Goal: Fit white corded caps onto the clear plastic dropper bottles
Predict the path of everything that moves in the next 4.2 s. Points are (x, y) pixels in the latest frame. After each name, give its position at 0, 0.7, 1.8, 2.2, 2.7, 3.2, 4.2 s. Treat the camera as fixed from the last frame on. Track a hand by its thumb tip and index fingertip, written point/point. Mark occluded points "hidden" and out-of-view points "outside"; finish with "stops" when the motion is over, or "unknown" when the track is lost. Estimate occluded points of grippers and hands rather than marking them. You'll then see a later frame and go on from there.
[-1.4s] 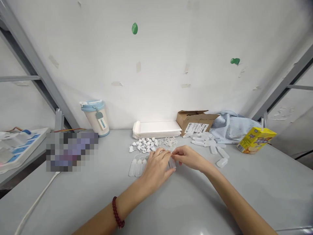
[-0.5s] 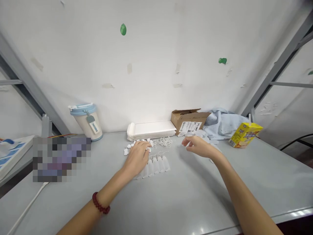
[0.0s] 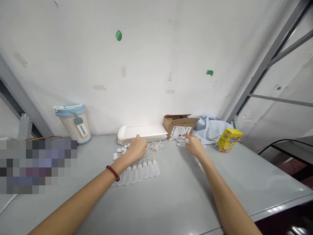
clear plastic dropper bottle: (182, 141) (172, 140) (153, 152) (152, 151) (145, 157) (145, 157) (142, 160)
white corded cap: hidden (123, 156) (139, 159) (139, 159) (136, 154) (140, 150) (138, 158)
left hand: (143, 147)/(146, 151) (123, 155)/(128, 157) (138, 163)/(141, 167) (139, 161)/(140, 171) (134, 157)/(141, 149) (138, 168)/(144, 152) (137, 161)/(138, 163)
right hand: (190, 144)/(182, 136) (177, 144)/(169, 140) (156, 153)/(151, 149) (156, 153)/(151, 149) (147, 161)/(144, 156) (147, 160)/(144, 150) (147, 165)/(139, 158)

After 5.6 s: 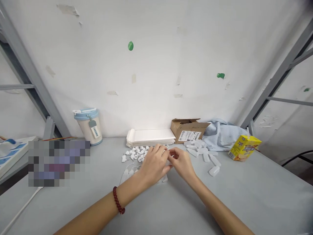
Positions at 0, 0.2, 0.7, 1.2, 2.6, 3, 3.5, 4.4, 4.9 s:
clear plastic dropper bottle: (168, 159) (168, 158) (168, 171) stops
white corded cap: (168, 150) (167, 151) (168, 162) hidden (165, 166) stops
clear plastic dropper bottle: hidden hidden hidden hidden (190, 147) (186, 146) (172, 149) (164, 150) (164, 151)
white corded cap: hidden hidden hidden hidden hidden (154, 145) (155, 137) (159, 146) (159, 148)
left hand: (170, 163)/(171, 155) (172, 163)/(172, 157) (172, 176)/(169, 170) (171, 181)/(168, 173) (151, 154)/(157, 154) (150, 148)/(156, 144) (151, 143)/(157, 135) (162, 144)/(162, 146) (164, 145)/(163, 149)
right hand: (166, 153)/(165, 154) (169, 153)/(167, 156) (171, 164)/(170, 167) (172, 169)/(169, 167) (193, 152)/(191, 148) (187, 152)/(184, 149) (171, 153)/(169, 148) (165, 153)/(165, 149) (164, 154)/(163, 146)

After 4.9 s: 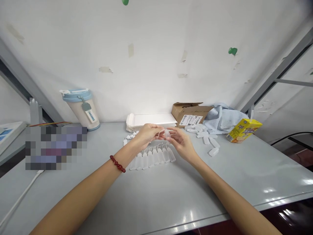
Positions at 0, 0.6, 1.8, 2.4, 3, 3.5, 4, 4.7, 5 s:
clear plastic dropper bottle: (167, 134) (167, 134) (170, 133) (173, 135) (177, 148) (178, 154) stops
white corded cap: (163, 131) (164, 131) (167, 128) (174, 129) (174, 140) hidden hidden (173, 148) (173, 148)
left hand: (168, 129)/(166, 133) (168, 131)/(167, 136) (171, 130)/(174, 134) (174, 141)/(178, 131) (181, 153)/(177, 148) (179, 158)/(177, 154) (181, 160)/(176, 152) (153, 137)/(154, 141) (149, 137)/(152, 140)
right hand: (168, 138)/(166, 129) (167, 138)/(166, 133) (169, 136)/(167, 126) (172, 132)/(171, 129) (178, 141)/(176, 146) (178, 145)/(176, 149) (178, 145)/(175, 148) (198, 129)/(196, 123) (194, 131)/(190, 127)

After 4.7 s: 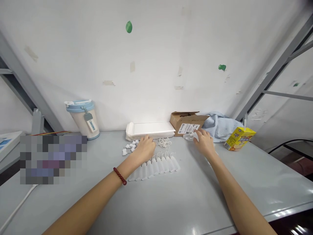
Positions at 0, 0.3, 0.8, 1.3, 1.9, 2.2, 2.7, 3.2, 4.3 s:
clear plastic dropper bottle: (194, 136) (190, 138) (188, 136) (187, 138) (167, 141) (168, 143) (169, 144) (169, 144) (175, 148)
white corded cap: hidden hidden hidden hidden (160, 139) (164, 141) (166, 141) (168, 141) (175, 139)
left hand: (152, 146)/(153, 150) (149, 147)/(151, 150) (149, 144)/(151, 149) (150, 143)/(152, 147) (156, 139)/(162, 139) (161, 140)/(167, 141) (163, 141)/(168, 143) (163, 144)/(171, 144) (177, 154)/(178, 145)
right hand: (196, 138)/(194, 132) (193, 140)/(189, 136) (194, 142)/(188, 137) (192, 143)/(185, 139) (170, 146)/(166, 140) (169, 146)/(166, 141) (168, 147)/(164, 140) (169, 146)/(167, 139) (174, 143)/(174, 144)

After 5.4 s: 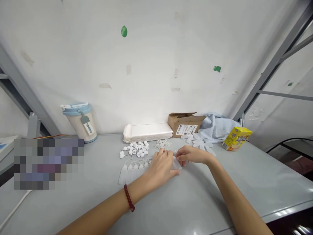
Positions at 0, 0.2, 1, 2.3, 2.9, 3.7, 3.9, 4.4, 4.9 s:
clear plastic dropper bottle: hidden hidden (184, 138) (175, 137) (166, 143) (167, 144) (167, 145) (167, 145) (169, 141)
white corded cap: hidden hidden hidden (158, 138) (160, 139) (164, 139) (165, 141) (164, 140) (167, 136)
left hand: (181, 172)/(174, 160) (165, 146)/(163, 145) (153, 146)/(160, 143) (155, 138)/(160, 139) (159, 139)/(162, 137) (164, 140)/(167, 140) (162, 141)/(166, 141) (161, 142)/(167, 141) (168, 151)/(171, 142)
right hand: (179, 159)/(178, 164) (186, 150)/(185, 154) (189, 142)/(183, 134) (176, 137)/(174, 136) (168, 144)/(168, 143) (167, 147)/(164, 139) (166, 147)/(162, 138) (166, 146)/(164, 139) (167, 144)/(168, 138)

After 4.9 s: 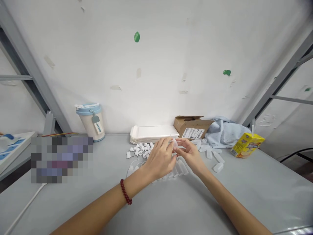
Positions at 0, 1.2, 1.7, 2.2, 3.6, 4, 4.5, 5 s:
clear plastic dropper bottle: (175, 145) (189, 169) (189, 173) hidden (188, 169) stops
white corded cap: (174, 140) hidden hidden hidden (184, 162) stops
left hand: (175, 154)/(179, 146) (195, 175)/(194, 167) (192, 175)/(189, 169) (192, 176)/(189, 171) (158, 145)/(166, 144) (157, 142)/(164, 141) (157, 148)/(163, 149) (159, 139)/(165, 139)
right hand: (175, 148)/(175, 142) (195, 141)/(194, 145) (194, 143)/(192, 146) (192, 144)/(190, 147) (196, 149)/(193, 147) (193, 149)/(189, 150) (195, 151)/(188, 144) (193, 149)/(186, 142)

